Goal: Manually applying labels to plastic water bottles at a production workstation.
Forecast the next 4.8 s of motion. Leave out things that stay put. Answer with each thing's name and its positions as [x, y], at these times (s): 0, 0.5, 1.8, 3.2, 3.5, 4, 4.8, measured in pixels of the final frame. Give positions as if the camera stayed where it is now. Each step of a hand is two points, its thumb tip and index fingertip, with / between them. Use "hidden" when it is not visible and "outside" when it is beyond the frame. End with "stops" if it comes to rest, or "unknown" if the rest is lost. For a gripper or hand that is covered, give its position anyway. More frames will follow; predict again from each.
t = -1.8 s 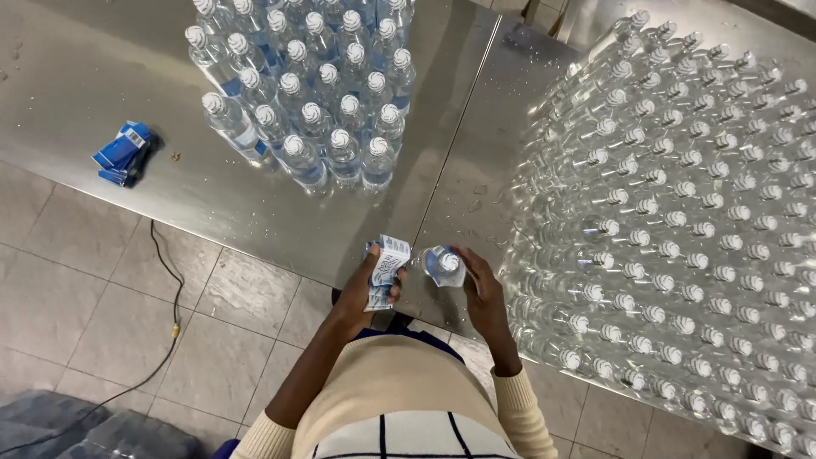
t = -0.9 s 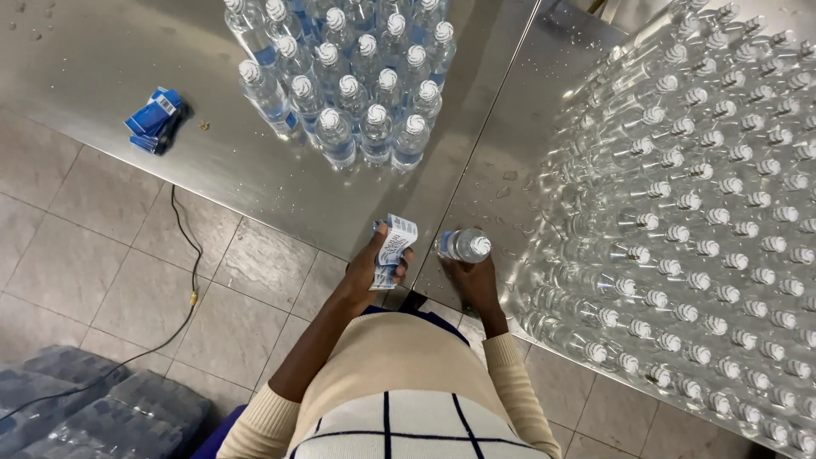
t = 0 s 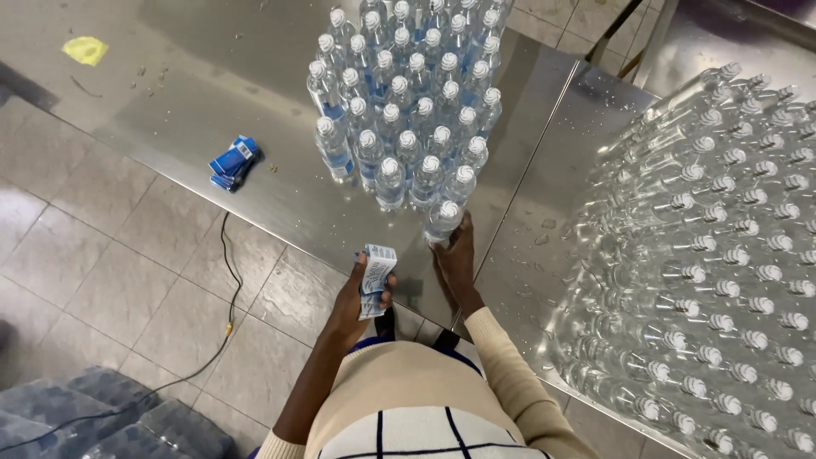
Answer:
stack of blue and white labels: [375, 279] [351, 279] [467, 297] [476, 297] [471, 297] [468, 296] [454, 296]
clear water bottle with white cap: [442, 222] [418, 196] [400, 181] stops
clear water bottle with white cap: hidden hidden [567, 248] [526, 286] [526, 286] [526, 284] [513, 283]
left hand: [359, 256]/[389, 263] [334, 254]/[366, 262] [465, 268]/[488, 287] [473, 269]/[499, 290] [467, 269]/[493, 288] [465, 269]/[490, 287] [447, 270]/[474, 285]
right hand: [432, 240]/[469, 210] [409, 220]/[451, 184] [582, 235]/[594, 235] [561, 289]/[561, 271] [555, 281]/[551, 269] [525, 302]/[561, 270] [495, 299]/[531, 268]

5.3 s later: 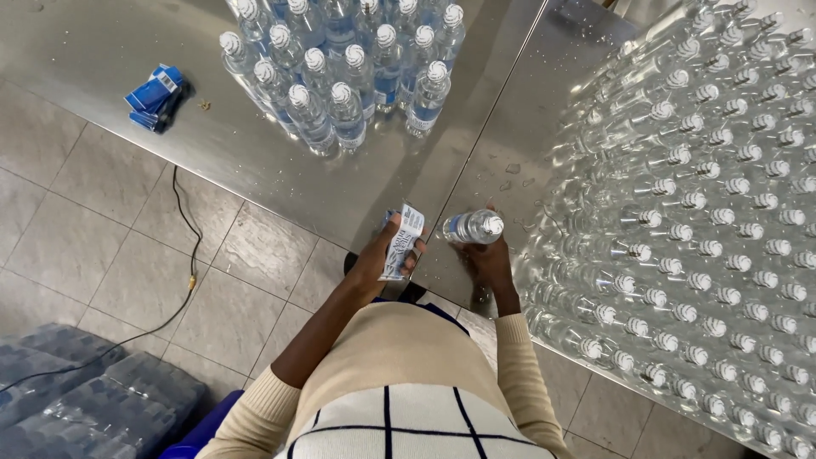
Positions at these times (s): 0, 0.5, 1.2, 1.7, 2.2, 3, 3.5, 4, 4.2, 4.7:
stack of blue and white labels: [403, 242] [400, 241] [396, 234] [393, 233] [339, 230] [370, 247] [415, 256] [444, 270] [443, 272] [442, 264]
clear water bottle with white cap: [471, 228] [471, 226] [469, 226] [464, 224] [433, 174] [386, 105] stops
clear water bottle with white cap: hidden hidden hidden hidden hidden [623, 129] [521, 194] [480, 226] stops
left hand: [393, 217]/[425, 231] [392, 216]/[422, 228] [387, 209]/[417, 223] [385, 207]/[415, 220] [319, 206]/[358, 212] [360, 222]/[393, 234] [414, 225]/[443, 250] [453, 238]/[467, 269] [455, 240]/[469, 274] [442, 238]/[460, 269]
right hand: [456, 246]/[491, 203] [451, 242]/[476, 213] [447, 241]/[483, 214] [453, 245]/[499, 207] [426, 173]/[450, 145] [654, 100]/[673, 112] [533, 185]/[548, 183] [472, 244]/[490, 217] [466, 262]/[473, 234] [479, 245]/[477, 232]

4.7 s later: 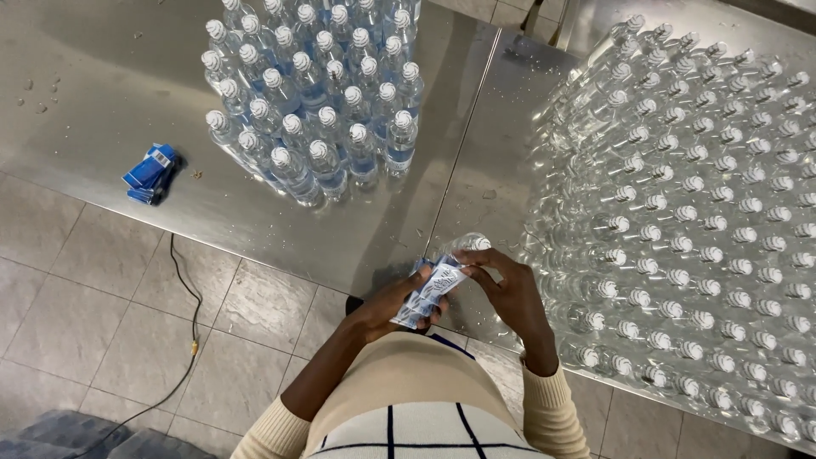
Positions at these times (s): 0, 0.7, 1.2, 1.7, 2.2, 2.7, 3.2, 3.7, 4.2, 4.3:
stack of blue and white labels: [430, 292] [412, 279] [408, 277] [402, 277] [396, 277] [371, 273] [349, 277] [365, 285] [427, 280] [429, 282]
clear water bottle with white cap: [459, 250] [459, 250] [466, 252] [460, 252] [457, 252] [426, 223] [386, 165] stops
clear water bottle with white cap: hidden hidden hidden hidden hidden hidden hidden [563, 142] [470, 243] [469, 244]
left hand: [426, 267]/[447, 294] [406, 255]/[430, 268] [402, 252]/[428, 266] [394, 255]/[421, 268] [388, 253]/[415, 267] [355, 251]/[390, 260] [333, 257]/[369, 260] [353, 266]/[388, 271] [423, 253]/[449, 277] [425, 256]/[450, 280]
right hand: [461, 270]/[457, 257] [498, 244]/[500, 235] [477, 274]/[499, 240] [447, 269]/[478, 232] [444, 273]/[475, 238] [427, 231]/[445, 193] [448, 163]/[458, 136] [583, 117]/[595, 121] [469, 237]/[482, 232] [465, 236]/[485, 229]

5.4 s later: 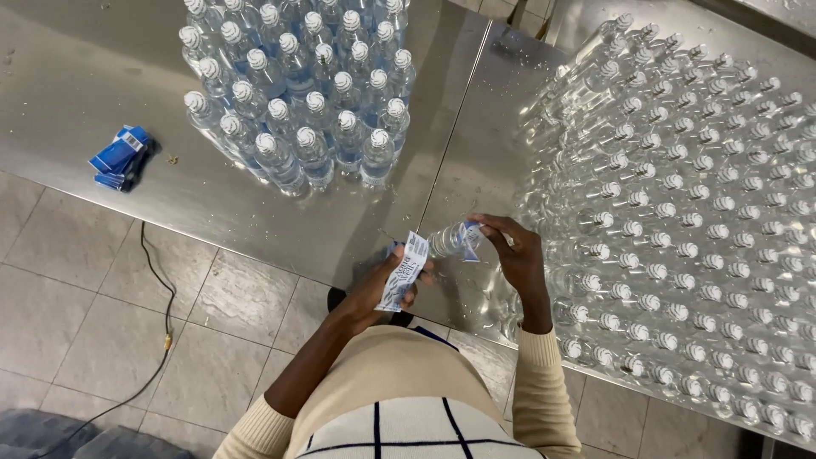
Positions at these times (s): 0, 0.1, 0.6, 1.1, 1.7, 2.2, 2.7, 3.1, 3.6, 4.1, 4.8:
stack of blue and white labels: [403, 272] [402, 271] [402, 269] [395, 268] [386, 268] [355, 267] [329, 272] [321, 277] [320, 281] [348, 274] [410, 278]
clear water bottle with white cap: [450, 241] [450, 241] [455, 240] [453, 240] [451, 240] [400, 208] [392, 159] [409, 112] [405, 103] stops
clear water bottle with white cap: hidden hidden hidden hidden hidden hidden hidden hidden hidden [562, 102] [463, 236]
left hand: [402, 245]/[427, 266] [399, 245]/[423, 266] [398, 244]/[425, 264] [390, 244]/[419, 262] [379, 245]/[410, 260] [340, 246]/[378, 255] [308, 251]/[353, 256] [301, 257]/[342, 259] [302, 260]/[343, 262] [334, 252]/[373, 260] [410, 253]/[433, 280]
right hand: [480, 227]/[474, 217] [485, 225]/[478, 216] [469, 260]/[487, 224] [446, 255]/[468, 225] [437, 258]/[478, 220] [388, 224]/[412, 186] [374, 171]/[410, 132] [386, 128]/[421, 88] [477, 89]/[501, 53] [587, 90]/[599, 88] [463, 230]/[480, 224]

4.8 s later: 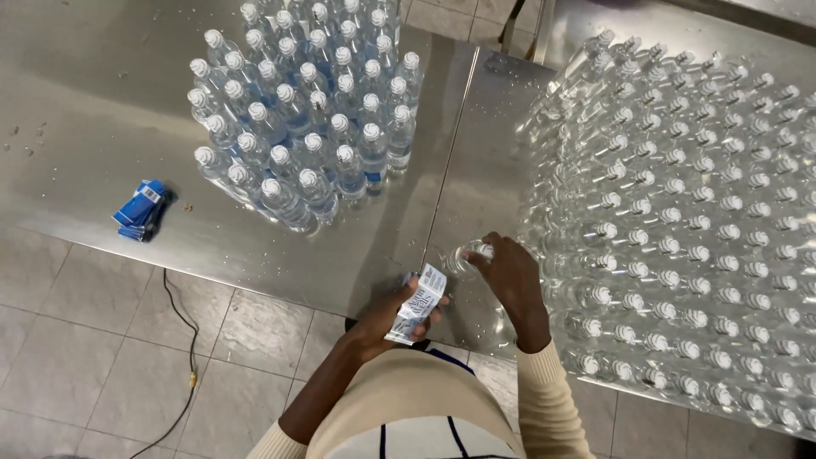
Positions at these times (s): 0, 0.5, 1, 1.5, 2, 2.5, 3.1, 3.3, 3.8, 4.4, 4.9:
stack of blue and white labels: [417, 303] [429, 322] [421, 302] [417, 295] [410, 291] [407, 289] [401, 293] [401, 294] [396, 295] [364, 295] [347, 304]
clear water bottle with white cap: [467, 258] [466, 260] [466, 260] [466, 260] [469, 258] [470, 258] [469, 258] [470, 258] [470, 257] [442, 236] [376, 187]
left hand: [414, 280]/[440, 304] [433, 294]/[456, 316] [419, 278]/[444, 297] [413, 274]/[439, 292] [404, 271]/[430, 291] [402, 270]/[428, 288] [393, 273]/[419, 290] [393, 274]/[420, 291] [389, 276]/[418, 292] [350, 278]/[385, 284] [333, 288]/[368, 288]
right hand: [466, 252]/[483, 244] [448, 300]/[448, 266] [474, 270]/[468, 260] [496, 238]/[497, 223] [487, 270]/[503, 235] [473, 279]/[504, 236] [460, 278]/[478, 254] [459, 279]/[475, 256] [459, 277]/[473, 254] [438, 245]/[462, 208] [397, 186]/[410, 145]

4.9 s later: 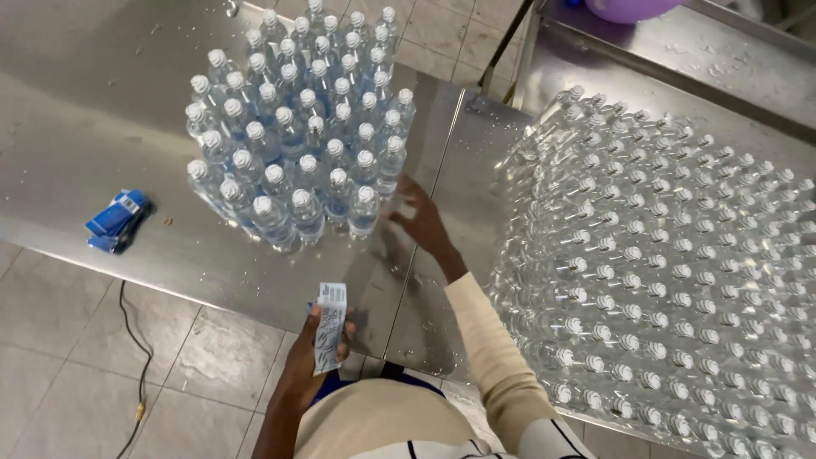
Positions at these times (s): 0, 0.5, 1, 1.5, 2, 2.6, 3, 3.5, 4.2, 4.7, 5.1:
stack of blue and white labels: [329, 326] [331, 353] [396, 315] [408, 339] [394, 328] [386, 323] [389, 321] [394, 322] [388, 324] [385, 333] [379, 338]
clear water bottle with white cap: hidden [537, 143] [449, 260] [441, 286] [441, 286] [441, 286] [441, 286] [441, 286] [445, 286] [437, 288] [436, 287]
left hand: [316, 309]/[351, 311] [318, 335]/[346, 329] [388, 293]/[415, 314] [410, 311]/[431, 337] [398, 300]/[420, 322] [387, 295]/[412, 312] [390, 294]/[414, 312] [398, 296]/[421, 314] [388, 297]/[412, 316] [384, 306]/[409, 321] [377, 313]/[404, 325]
right hand: [384, 213]/[399, 176] [557, 121]/[566, 112] [454, 257]/[465, 248] [425, 321]/[433, 282] [464, 287]/[466, 277] [475, 270]/[466, 257] [467, 261]/[466, 244] [474, 268]/[473, 257] [459, 301]/[475, 267] [437, 305]/[457, 264] [430, 304]/[445, 282]

